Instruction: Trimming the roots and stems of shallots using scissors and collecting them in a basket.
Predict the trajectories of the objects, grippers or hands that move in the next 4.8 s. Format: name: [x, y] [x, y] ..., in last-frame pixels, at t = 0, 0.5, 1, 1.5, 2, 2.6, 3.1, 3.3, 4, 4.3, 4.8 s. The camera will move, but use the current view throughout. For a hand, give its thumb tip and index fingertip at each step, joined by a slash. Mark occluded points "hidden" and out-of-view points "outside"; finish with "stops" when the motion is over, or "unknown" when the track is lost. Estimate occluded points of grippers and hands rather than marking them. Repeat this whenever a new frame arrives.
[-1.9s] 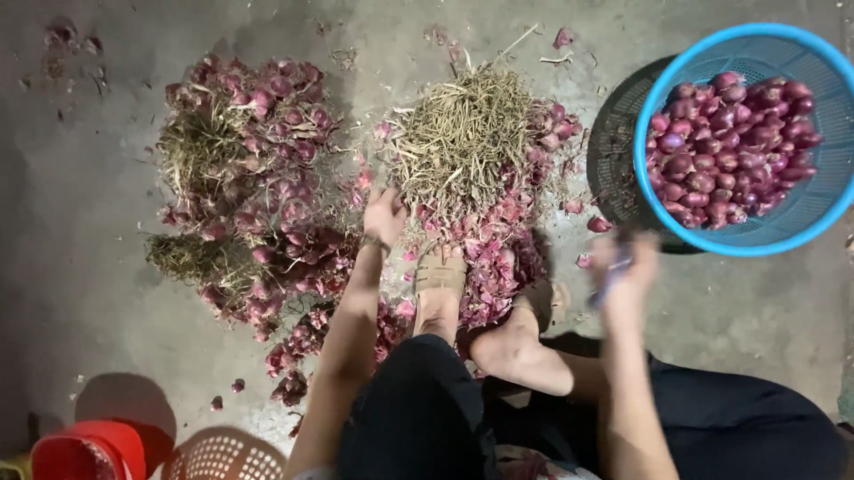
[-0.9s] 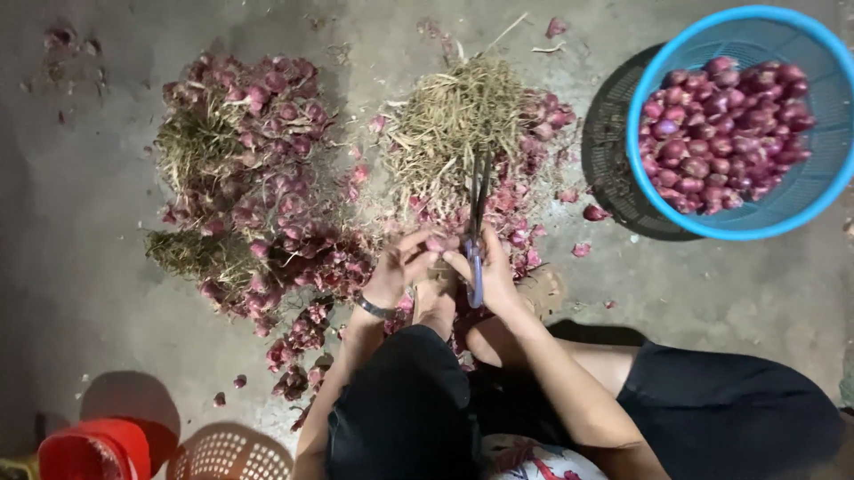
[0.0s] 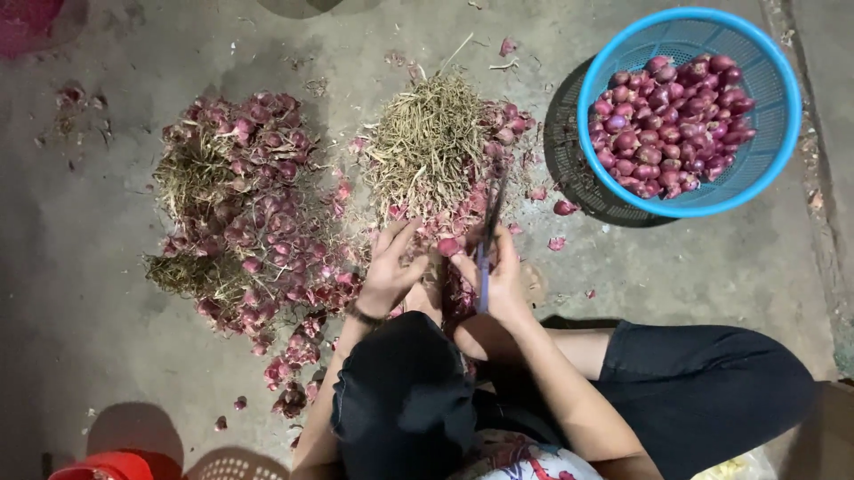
purple-handled scissors: [487, 240] [481, 242] [450, 251] [494, 234] [460, 252] [471, 248] [478, 242] [484, 244] [478, 238] [490, 247] [493, 241]
small purple shallot: [448, 247] [439, 248] [439, 260] [444, 261] [444, 269] [444, 258] [437, 246] [429, 242] [454, 253] [447, 265] [451, 263]
left hand: [429, 256]/[424, 224] [441, 259]/[438, 230] [441, 268]/[444, 251] [446, 268]/[454, 252] [450, 271]/[450, 258] [448, 271]/[451, 247] [438, 254]/[438, 239] [437, 250]/[430, 229] [451, 262]/[449, 243] [439, 257]/[441, 241] [450, 271]/[459, 245]
right hand: [451, 257]/[474, 226] [448, 265]/[473, 232] [448, 274]/[454, 242] [456, 261]/[473, 232] [453, 281]/[456, 248] [447, 266]/[465, 239] [451, 273]/[464, 245] [456, 263]/[475, 238] [452, 269]/[463, 245] [468, 279]/[467, 264] [451, 264]/[472, 243]

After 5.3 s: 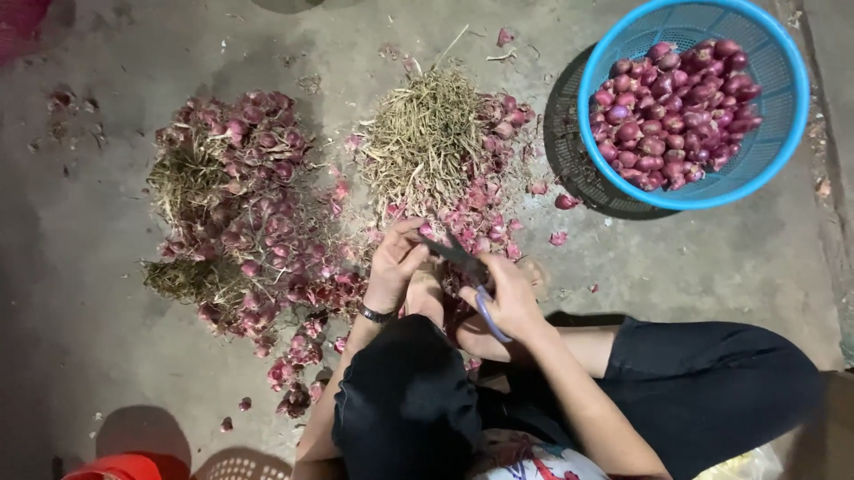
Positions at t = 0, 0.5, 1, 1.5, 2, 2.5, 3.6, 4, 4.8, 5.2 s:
purple-handled scissors: [470, 269] [482, 253] [655, 233] [455, 255] [457, 258] [438, 254] [518, 218] [491, 244] [475, 238] [462, 289]
small purple shallot: [428, 231] [445, 249] hidden hidden hidden hidden hidden hidden hidden hidden
red shallot cluster: hidden hidden hidden [396, 220] [380, 231] [381, 235] [460, 228] [445, 233] [434, 230] [405, 213]
left hand: [427, 246]/[421, 220] [449, 264]/[446, 241] [417, 230]/[411, 212] [405, 224]/[390, 208] [389, 233]/[383, 219] [393, 239]/[387, 221] [402, 220]/[405, 212] [444, 243]/[441, 247] [439, 242]/[436, 221] [402, 231]/[397, 205]
right hand: [464, 292]/[478, 258] [467, 273]/[479, 256] [631, 184]/[653, 191] [453, 271]/[457, 255] [447, 266]/[458, 262] [433, 268]/[444, 258] [475, 240]/[494, 216] [445, 256]/[475, 235] [442, 259]/[462, 231] [453, 314]/[460, 291]

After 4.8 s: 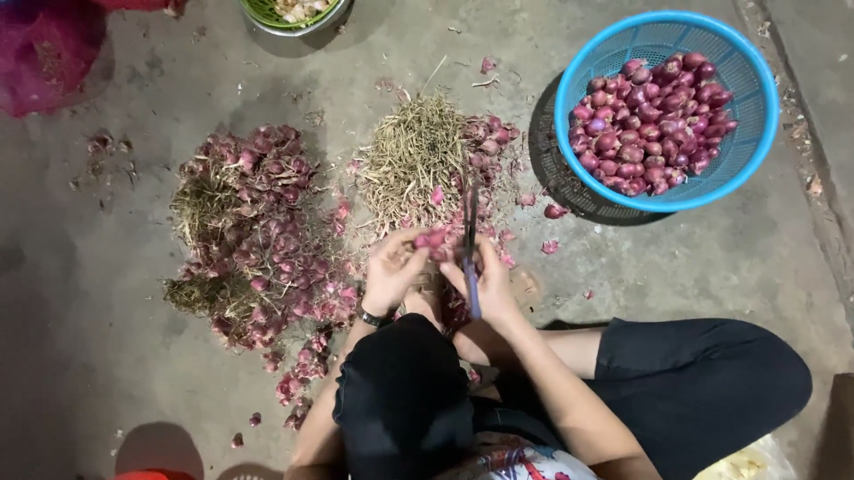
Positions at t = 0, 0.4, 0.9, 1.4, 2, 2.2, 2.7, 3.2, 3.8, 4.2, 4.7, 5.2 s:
purple-handled scissors: [470, 247] [460, 295] [461, 296] [460, 292] [481, 303] [551, 270] [579, 263] [540, 263] [511, 276] [500, 280] stops
red shallot cluster: [431, 240] [404, 226] [407, 229] [409, 231] hidden hidden hidden hidden [455, 229] [448, 239] stops
left hand: [437, 252]/[433, 231] [402, 242]/[396, 218] [407, 245]/[400, 221] [409, 245]/[403, 224] [410, 258]/[411, 221] [434, 244]/[442, 235] [488, 275]/[492, 248] [487, 265]/[489, 259] [448, 226]/[455, 207] [441, 236]/[445, 224] [450, 239]/[441, 223] [449, 243]/[438, 229]
right hand: [440, 266]/[457, 241] [452, 319]/[459, 298] [451, 311]/[456, 301] [451, 307]/[459, 300] [462, 303]/[474, 289] [523, 274]/[534, 261] [555, 270]/[564, 265] [520, 274]/[534, 266] [498, 289]/[511, 267] [490, 300]/[508, 269] [490, 306]/[503, 277] [491, 307]/[501, 280]

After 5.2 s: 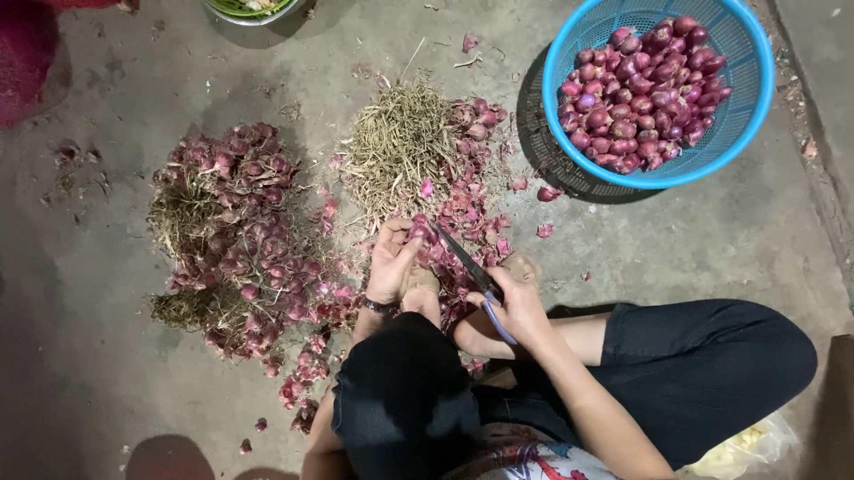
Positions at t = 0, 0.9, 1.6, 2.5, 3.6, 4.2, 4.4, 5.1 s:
purple-handled scissors: [478, 276] [642, 176] [518, 223] [490, 252] [482, 266] [458, 261] [464, 263] [447, 272]
shallot bundle with dried stems: [404, 144] [404, 151] [413, 148] [422, 169] [428, 160] stops
red shallot cluster: [420, 228] [636, 130] hidden hidden hidden hidden hidden hidden
plump purple shallot: hidden hidden hidden hidden [415, 221] [403, 235] [401, 231] [406, 249]
left hand: [423, 237]/[411, 223] [431, 207]/[424, 189] [409, 198]/[376, 187] [468, 250]/[473, 242] [427, 221]/[417, 208] [420, 236]/[414, 224] [401, 228]/[397, 210] [397, 247]/[395, 235]
right hand: [471, 300]/[480, 271] [610, 176]/[623, 176] [501, 238]/[514, 227] [479, 258]/[484, 233] [472, 270]/[478, 265] [451, 276]/[462, 269] [458, 281]/[464, 262] [446, 296]/[453, 272]

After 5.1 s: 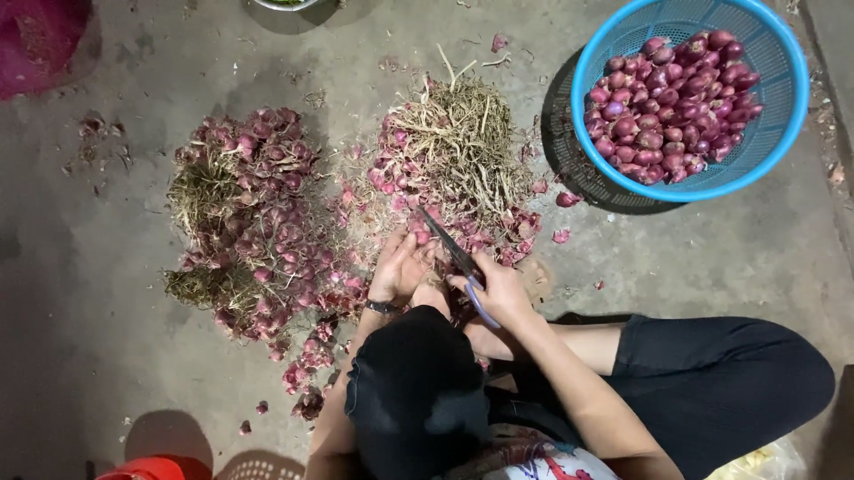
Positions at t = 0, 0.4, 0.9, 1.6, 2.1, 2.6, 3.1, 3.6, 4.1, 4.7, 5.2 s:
purple-handled scissors: [462, 263] [473, 221] [500, 226] [501, 231] [496, 236] [485, 244] [495, 235] [495, 237] [501, 235] [476, 271] [482, 276]
plump purple shallot: [422, 237] [445, 243] [451, 243] [455, 249] [464, 242] [457, 247] [464, 251] [467, 248] [470, 252] [429, 243] [437, 249]
left hand: [414, 234]/[412, 223] [452, 258]/[449, 220] [448, 256]/[448, 225] [449, 262]/[456, 229] [449, 256]/[450, 240] [438, 252]/[440, 254] [466, 266]/[464, 221] [459, 254]/[453, 253] [466, 277]/[461, 235] [427, 248]/[427, 224] [443, 260]/[433, 230]
right hand: [459, 286]/[467, 263] [451, 239]/[457, 225] [460, 246]/[479, 225] [462, 257]/[483, 226] [455, 259]/[482, 226] [454, 263]/[469, 240] [470, 257]/[469, 243] [460, 258]/[478, 235] [482, 242]/[479, 237] [469, 297]/[484, 261] [480, 295]/[487, 272]

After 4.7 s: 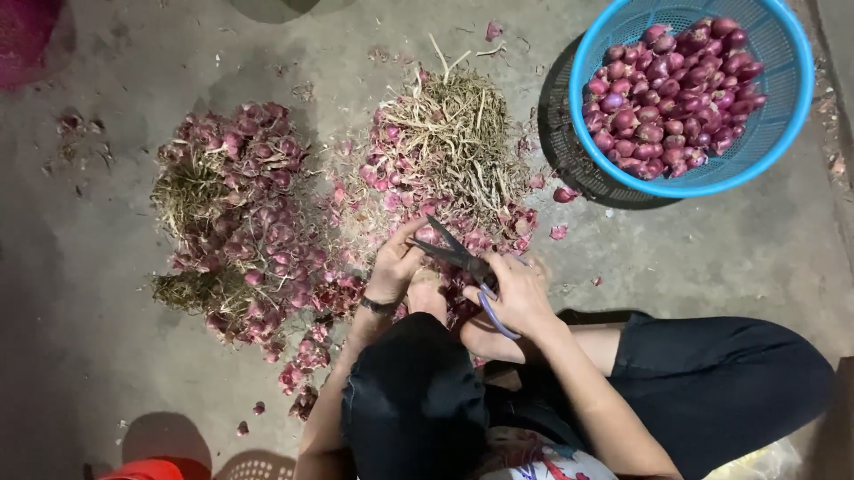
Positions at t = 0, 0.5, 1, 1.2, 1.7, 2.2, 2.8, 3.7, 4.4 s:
purple-handled scissors: [472, 268] [479, 271] [491, 260] [459, 262] [433, 232] [440, 256] [443, 263] [471, 226] [469, 232]
plump purple shallot: [424, 239] [432, 244] [599, 176] [599, 176] hidden hidden hidden hidden hidden
small red shallot: hidden hidden hidden hidden [391, 209] [399, 241] [398, 234] [432, 253] [427, 255]
left hand: [422, 244]/[422, 220] [439, 255]/[428, 225] [387, 185]/[372, 168] [388, 196]/[377, 178] [404, 214]/[394, 199] [384, 222]/[401, 222] [394, 231]/[388, 224] [437, 264]/[425, 236] [440, 266]/[428, 239]
right hand: [466, 294]/[480, 257] [477, 291]/[484, 267] [479, 270]/[490, 259] [446, 269]/[456, 260] [429, 246]/[435, 236] [433, 279]/[448, 243] [438, 291]/[450, 262] [443, 253]/[458, 224] [442, 254]/[456, 228]

